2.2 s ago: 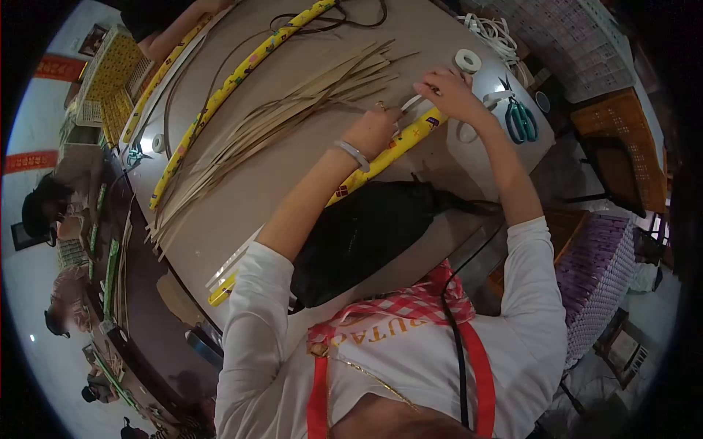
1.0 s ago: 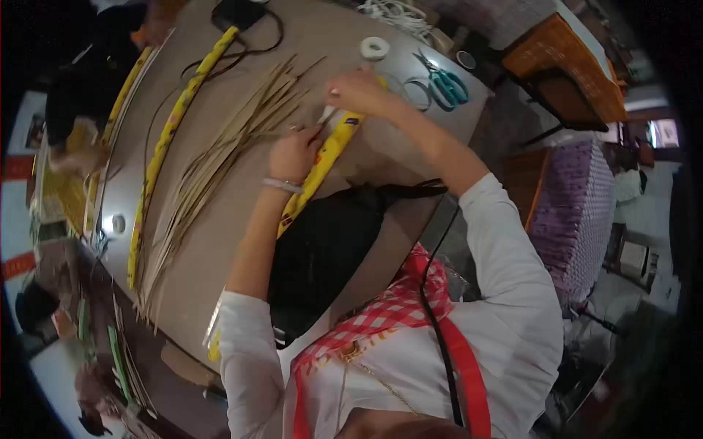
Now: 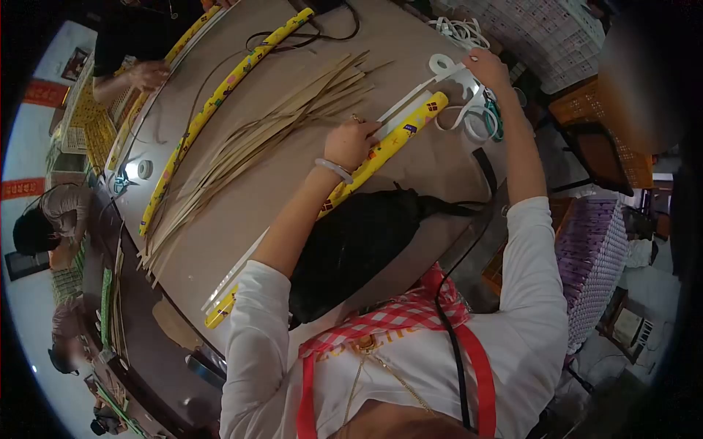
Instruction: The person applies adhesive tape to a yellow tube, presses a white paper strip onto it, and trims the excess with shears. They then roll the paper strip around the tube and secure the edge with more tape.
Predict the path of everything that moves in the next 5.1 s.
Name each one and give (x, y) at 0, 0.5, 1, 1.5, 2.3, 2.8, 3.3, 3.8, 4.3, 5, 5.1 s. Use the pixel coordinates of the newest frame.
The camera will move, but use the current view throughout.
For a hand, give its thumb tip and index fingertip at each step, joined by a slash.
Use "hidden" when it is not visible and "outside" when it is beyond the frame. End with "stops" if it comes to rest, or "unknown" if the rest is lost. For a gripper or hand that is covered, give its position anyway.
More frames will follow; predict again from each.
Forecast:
yellow patterned paper tube: (338, 193) (339, 194) (339, 193) (339, 195) (339, 195) (344, 190) (342, 189) (339, 191) (310, 205) (293, 228) (291, 234)
white tape backing strip: (448, 74) (468, 67) stops
left hand: (375, 140)/(377, 127) (375, 141)/(378, 128) (374, 141)/(378, 128) (374, 140)/(378, 129) (374, 140)/(379, 129) (375, 140)/(379, 127) (375, 141)/(377, 128) (375, 140)/(375, 123) (262, 183)/(259, 163) (251, 294)/(236, 275) (252, 293)/(238, 277)
right hand: (461, 56)/(469, 60) (486, 64)/(488, 58) (411, 102)/(408, 98) (406, 104)/(407, 101) (417, 93)/(418, 90) (423, 89)/(424, 87) (424, 87)/(428, 83) (428, 101)/(424, 91) (423, 100)/(421, 95) (356, 132)/(350, 122) (374, 165)/(364, 152)

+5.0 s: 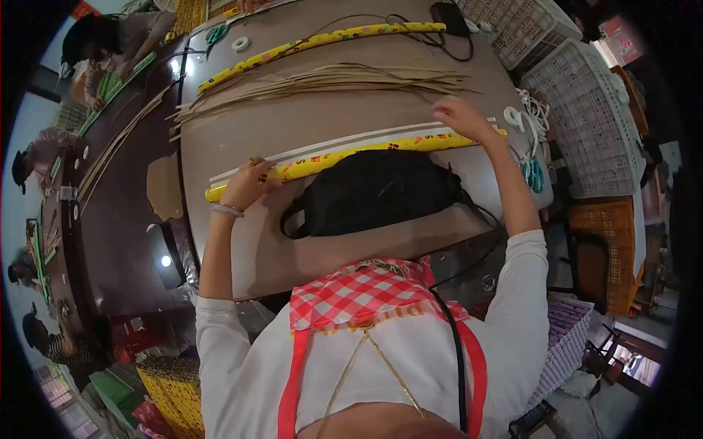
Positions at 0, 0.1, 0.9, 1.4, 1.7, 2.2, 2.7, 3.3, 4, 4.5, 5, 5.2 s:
yellow patterned paper tube: (354, 153) (353, 154) (340, 152) (340, 158) (348, 157) (369, 151) (364, 155) (361, 155) (332, 162) (334, 163) (367, 153) (365, 156)
left hand: (277, 186)/(275, 162) (279, 186)/(275, 165) (277, 183)/(265, 170) (272, 191)/(267, 175) (266, 190)/(267, 176) (269, 190)/(270, 171) (270, 193)/(270, 182) (266, 198)/(264, 174) (262, 190)/(258, 170) (260, 196)/(257, 175) (265, 194)/(264, 168) (257, 201)/(260, 174)
right hand: (441, 117)/(438, 110) (444, 143)/(440, 132) (437, 141)/(435, 126) (440, 145)/(437, 131) (438, 150)/(436, 135) (435, 151)/(436, 134) (436, 154)/(437, 136) (437, 153)/(440, 135) (440, 148)/(435, 132) (441, 149)/(437, 128) (442, 150)/(438, 131) (444, 155)/(443, 137)

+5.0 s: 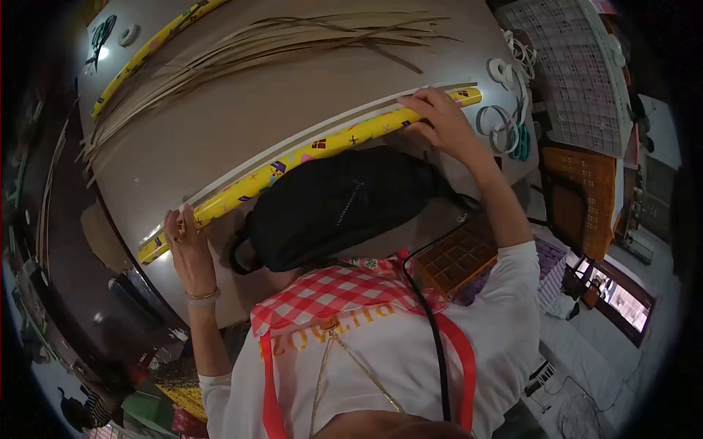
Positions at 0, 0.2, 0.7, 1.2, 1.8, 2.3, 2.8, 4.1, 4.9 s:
yellow patterned paper tube: (310, 151) (309, 155) (320, 151) (309, 146) (283, 114) (285, 113) (282, 113) (258, 143) (256, 143)
left hand: (201, 229)/(188, 204) (196, 235)/(187, 209) (196, 233)/(186, 219) (202, 223)/(185, 203) (189, 167)/(157, 134) (190, 165)/(161, 132) (191, 165)/(160, 132) (192, 173)/(167, 139) (194, 174)/(165, 142)
right hand: (412, 128)/(406, 103) (415, 132)/(413, 110) (427, 126)/(421, 106) (424, 115)/(413, 93) (417, 61)/(414, 53) (369, 109)/(366, 75) (416, 70)/(474, 53) (427, 79)/(441, 47) (341, 130)/(313, 114)

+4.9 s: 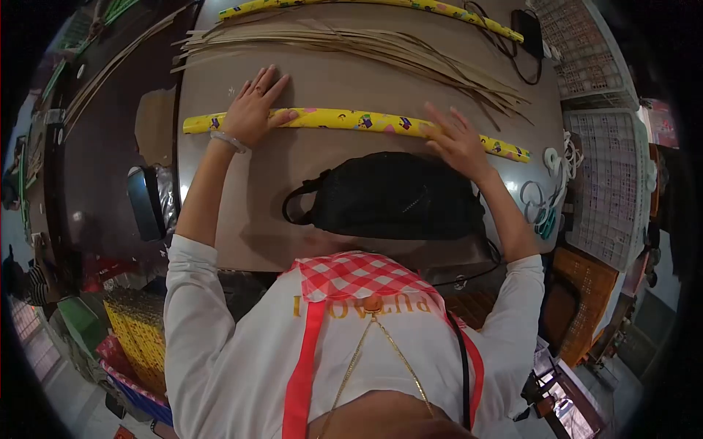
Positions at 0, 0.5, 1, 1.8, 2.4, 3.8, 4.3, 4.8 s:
yellow patterned paper tube: (365, 121) (356, 120) (351, 121) (330, 121) (311, 128) (301, 134) (298, 138) (308, 136)
right hand: (431, 147)/(422, 123) (406, 138)/(389, 112) (400, 139)/(382, 112) (379, 130)/(355, 114) (372, 136)/(349, 122) (350, 133)/(332, 133) stops

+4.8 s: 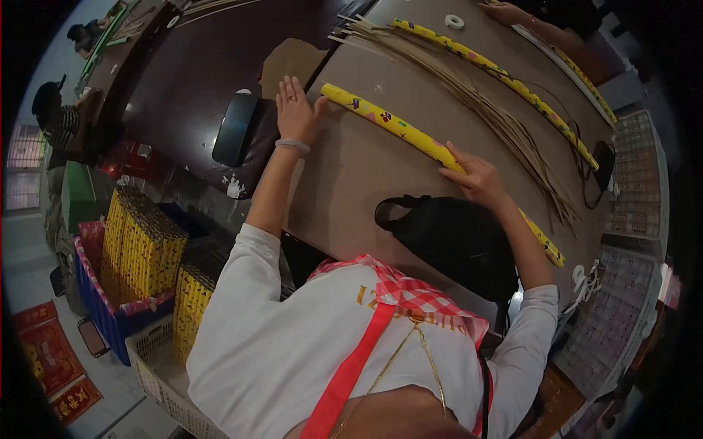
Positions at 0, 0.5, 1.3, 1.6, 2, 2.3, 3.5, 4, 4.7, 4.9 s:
yellow patterned paper tube: (453, 162) (466, 174) (476, 179) (444, 154) (279, 58) (222, 50) stops
yellow patterned paper tube: hidden hidden hidden hidden hidden hidden (269, 375) (228, 368) (270, 256) (359, 231)
left hand: (324, 98)/(293, 78) (389, 134)/(398, 112) (384, 128)/(394, 106) (350, 169)/(347, 131) (326, 199)/(311, 171) (324, 200)/(311, 172) (271, 336)/(277, 341) (227, 345)/(225, 338) (422, 245)/(405, 217) (511, 254)/(512, 237)
right hand: (455, 177)/(444, 169) (480, 205)/(474, 178) (562, 260)/(556, 261) (551, 245)/(546, 247) (390, 88)/(382, 93) (286, 60)/(279, 66) (380, 247)/(368, 220) (302, 276)/(278, 263) outside (454, 295)/(466, 287)

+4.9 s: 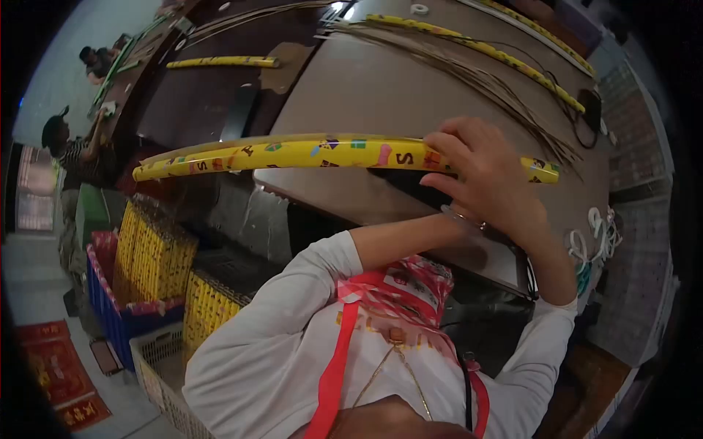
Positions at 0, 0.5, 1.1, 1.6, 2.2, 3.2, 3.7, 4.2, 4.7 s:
yellow patterned paper tube: (343, 151) (451, 119) (465, 134) (478, 147) (477, 149) (455, 141) (442, 133) stops
white tape roll: (595, 218) (595, 218) (595, 218) (595, 218) (595, 218) (580, 165) (444, 152) (399, 162) (395, 154)
left hand: (508, 177)/(504, 158) (526, 222)/(533, 212) (408, 120)/(412, 102) (404, 127)/(411, 111) (406, 133)/(414, 118) (409, 133)/(409, 118) (416, 160)/(418, 132) (396, 178)/(385, 147) (383, 173)/(372, 157)
right hand: (440, 173)/(443, 146) (524, 161)/(529, 144) (515, 171)/(519, 153) (510, 173)/(518, 160) (556, 184)/(559, 175) (599, 173)/(580, 163) (439, 182)/(456, 159) (415, 190)/(409, 167) (405, 181)/(406, 163)

